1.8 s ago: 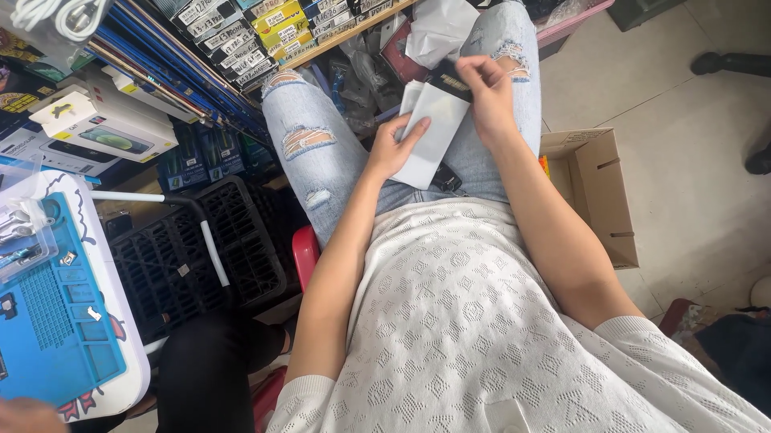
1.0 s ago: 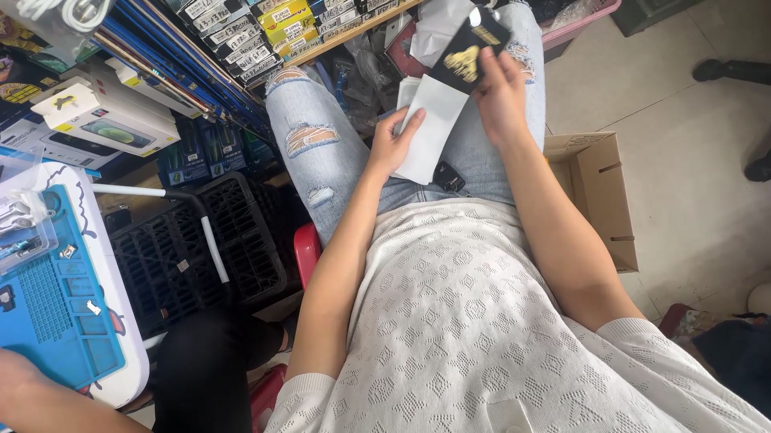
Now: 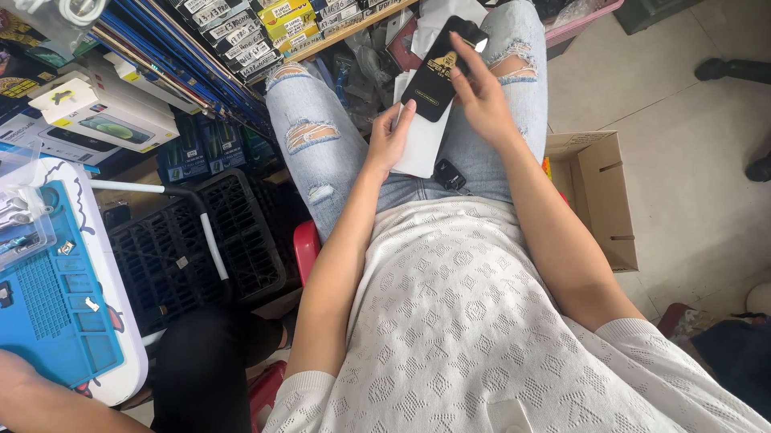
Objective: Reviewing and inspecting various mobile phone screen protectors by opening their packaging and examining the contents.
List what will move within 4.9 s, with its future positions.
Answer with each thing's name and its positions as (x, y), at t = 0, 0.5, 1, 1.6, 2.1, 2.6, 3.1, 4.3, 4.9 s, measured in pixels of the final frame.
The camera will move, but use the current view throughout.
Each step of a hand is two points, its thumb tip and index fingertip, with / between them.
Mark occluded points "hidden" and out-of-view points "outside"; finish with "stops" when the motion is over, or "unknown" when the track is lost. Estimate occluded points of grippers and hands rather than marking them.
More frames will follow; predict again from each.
black screen protector with gold logo: (443, 69) (429, 57) (443, 64) (452, 74) (448, 68) (435, 61) (436, 60) (445, 64) (444, 69)
right hand: (454, 71)/(453, 36) (432, 98)/(413, 85) (430, 97)/(416, 72) (464, 58)/(477, 20) (437, 89)/(417, 80) (430, 96)/(416, 73) (449, 73)/(443, 42) (424, 115)/(408, 97) (450, 72)/(475, 23)

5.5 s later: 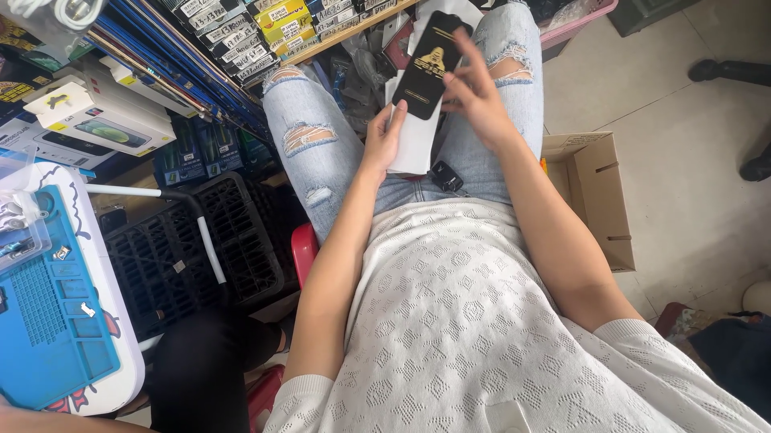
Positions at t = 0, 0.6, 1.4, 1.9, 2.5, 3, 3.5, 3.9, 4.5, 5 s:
black screen protector with gold logo: (431, 64) (444, 76) (468, 50) (448, 66) (425, 81) hidden hidden hidden hidden hidden
white translucent sleeve: (416, 135) (418, 144) (425, 140) (422, 139) (417, 138) (416, 138) (530, 75) (608, 167) (559, 229) hidden
stack of white sleeved screen protectors: (392, 90) (400, 95) (403, 99) (401, 96) (394, 94) (396, 92) (427, 140) stops
left hand: (403, 105)/(414, 106) (404, 102)/(410, 100) (416, 112)/(426, 118) (412, 109)/(422, 108) (405, 105)/(418, 111) (402, 102)/(417, 109) (430, 126)/(438, 131) (436, 136)/(439, 134) (439, 135)/(443, 133) (427, 134)/(437, 128)
right hand: (444, 77)/(457, 33) (454, 72)/(452, 60) (477, 54)/(486, 36) (454, 68)/(491, 19) (438, 89)/(434, 73) (429, 104)/(429, 98) (572, 56)/(574, 53) (643, 169)/(645, 171) (546, 243)/(558, 242) (572, 174)/(570, 169)

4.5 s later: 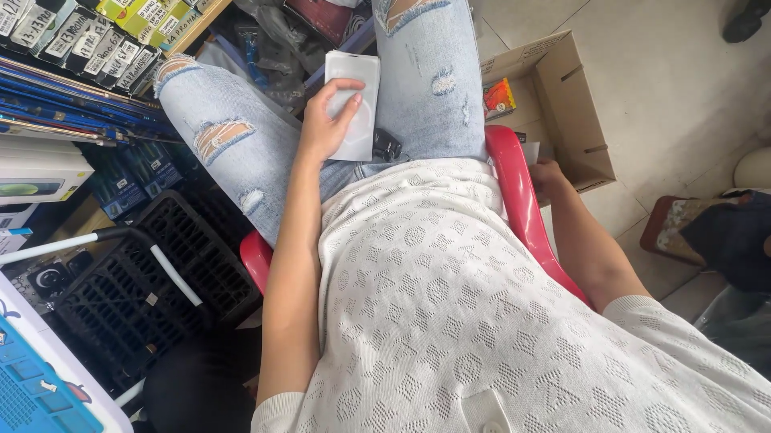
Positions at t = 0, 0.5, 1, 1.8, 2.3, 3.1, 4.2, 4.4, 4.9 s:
black and red HD Glass screen protector: hidden hidden hidden hidden hidden (351, 4) (345, 24) (340, 28) (336, 26)
white translucent sleeve: hidden hidden (328, 97) (334, 78) (342, 98) (346, 94) (332, 112) stops
stack of white sleeved screen protectors: (351, 106) (346, 106) (327, 99) (299, 64) (309, 63) (309, 62) (303, 74) stops
left hand: (357, 96)/(362, 91) (346, 97)/(355, 86) (330, 83)/(334, 79) (323, 82)/(319, 68) (335, 87)/(343, 79) (333, 89)/(342, 77) (312, 79)/(331, 83) (312, 79)/(330, 84) (312, 77)/(322, 100)
right hand: (519, 172)/(533, 166) (530, 92)/(527, 85) (355, 15)/(351, 9) (351, 26)/(348, 13) (346, 29)/(352, 45) (363, 1)/outside (357, 18)/outside (352, 21)/outside (335, 42)/(315, 16)

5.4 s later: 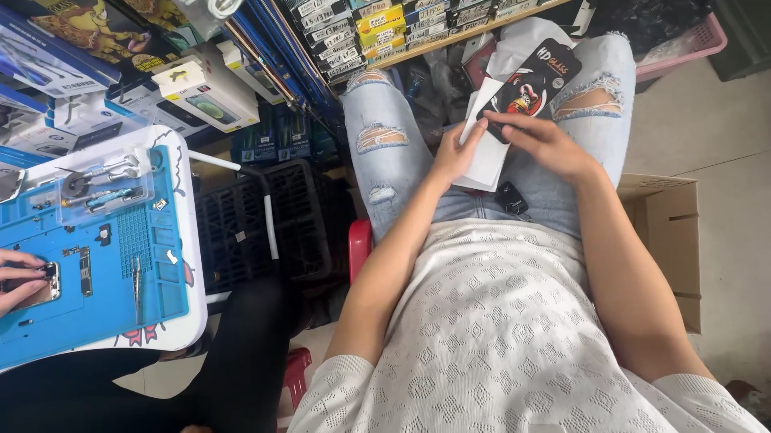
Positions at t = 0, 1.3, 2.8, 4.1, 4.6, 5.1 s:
black and red HD Glass screen protector: (530, 91) (523, 91) (529, 95) (529, 95) (527, 98) (559, 74)
left hand: (488, 120)/(487, 140) (485, 116)/(487, 138) (483, 123)/(493, 125) (487, 122)/(494, 127) (485, 120)/(479, 143) (494, 129)/(502, 131)
right hand: (501, 129)/(487, 115) (500, 132)/(485, 116) (509, 124)/(504, 91) (534, 97)/(531, 92) (531, 101)/(534, 107) (559, 87)/(562, 87)

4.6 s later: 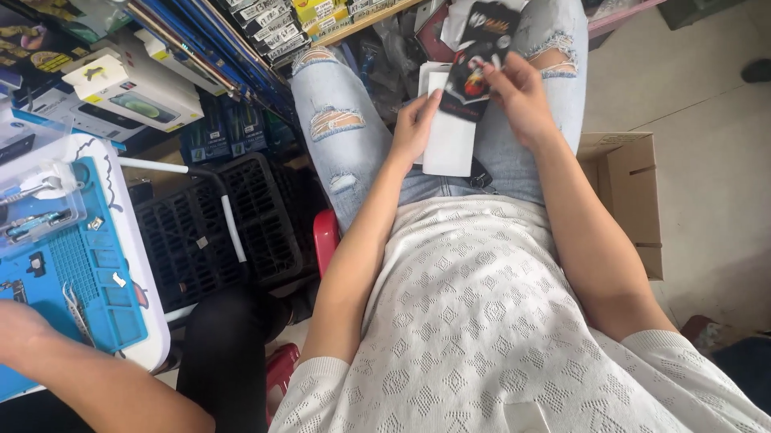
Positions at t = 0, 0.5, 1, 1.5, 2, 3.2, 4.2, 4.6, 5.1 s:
black and red HD Glass screen protector: (479, 65) (510, 36) (499, 43) (512, 38) (495, 52) hidden hidden hidden hidden
white translucent sleeve: (451, 135) (454, 131) (450, 129) (450, 131) (449, 132) (444, 130) (632, 69) (590, 214) (577, 233)
white translucent sleeve: hidden hidden hidden hidden hidden hidden (451, 127) (460, 139) (462, 138)
stack of white sleeved screen protectors: (430, 82) (435, 83) (429, 79) (431, 81) (431, 79) (427, 76) (450, 127) (459, 138) (461, 138)
left hand: (438, 93)/(436, 118) (449, 102)/(458, 102) (442, 96)/(453, 99) (447, 99)/(454, 107) (443, 98)/(453, 103) (434, 91)/(446, 99) (454, 115)/(460, 107) (466, 128)/(474, 122) (459, 125)/(475, 122)
right hand: (484, 68)/(488, 74) (511, 50)/(514, 50) (498, 59)/(502, 63) (514, 50)/(520, 50) (497, 62)/(492, 59) (466, 94)/(462, 86) (678, 68)/(671, 57) (607, 211)/(613, 212) (587, 237)/(608, 235)

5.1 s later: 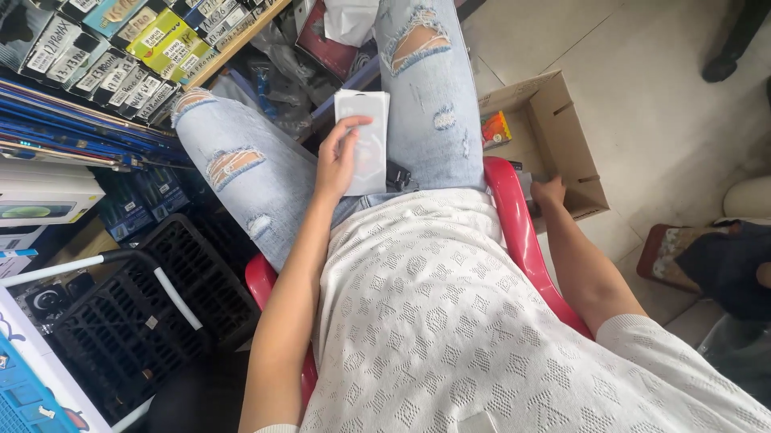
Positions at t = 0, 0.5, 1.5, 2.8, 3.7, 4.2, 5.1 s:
black and red HD Glass screen protector: hidden hidden hidden hidden (366, 44) (396, 12) (354, 65)
white translucent sleeve: (363, 142) (355, 139) (346, 127) (361, 127) (361, 128) (346, 125) (353, 143)
stack of white sleeved screen protectors: (361, 142) (354, 139) (337, 126) (323, 102) (325, 103) (312, 103) (316, 97)
left hand: (355, 129)/(370, 121) (345, 124)/(357, 116) (337, 111)/(321, 89) (350, 120)/(356, 113) (350, 121)/(356, 110) (332, 111)/(341, 108) (333, 107)/(346, 102)
right hand: (535, 185)/(554, 177) outside (348, 83)/(346, 60) (361, 76)/(360, 77) (374, 39)/(370, 37) (407, 12)/(416, 28) (358, 55)/(363, 32)

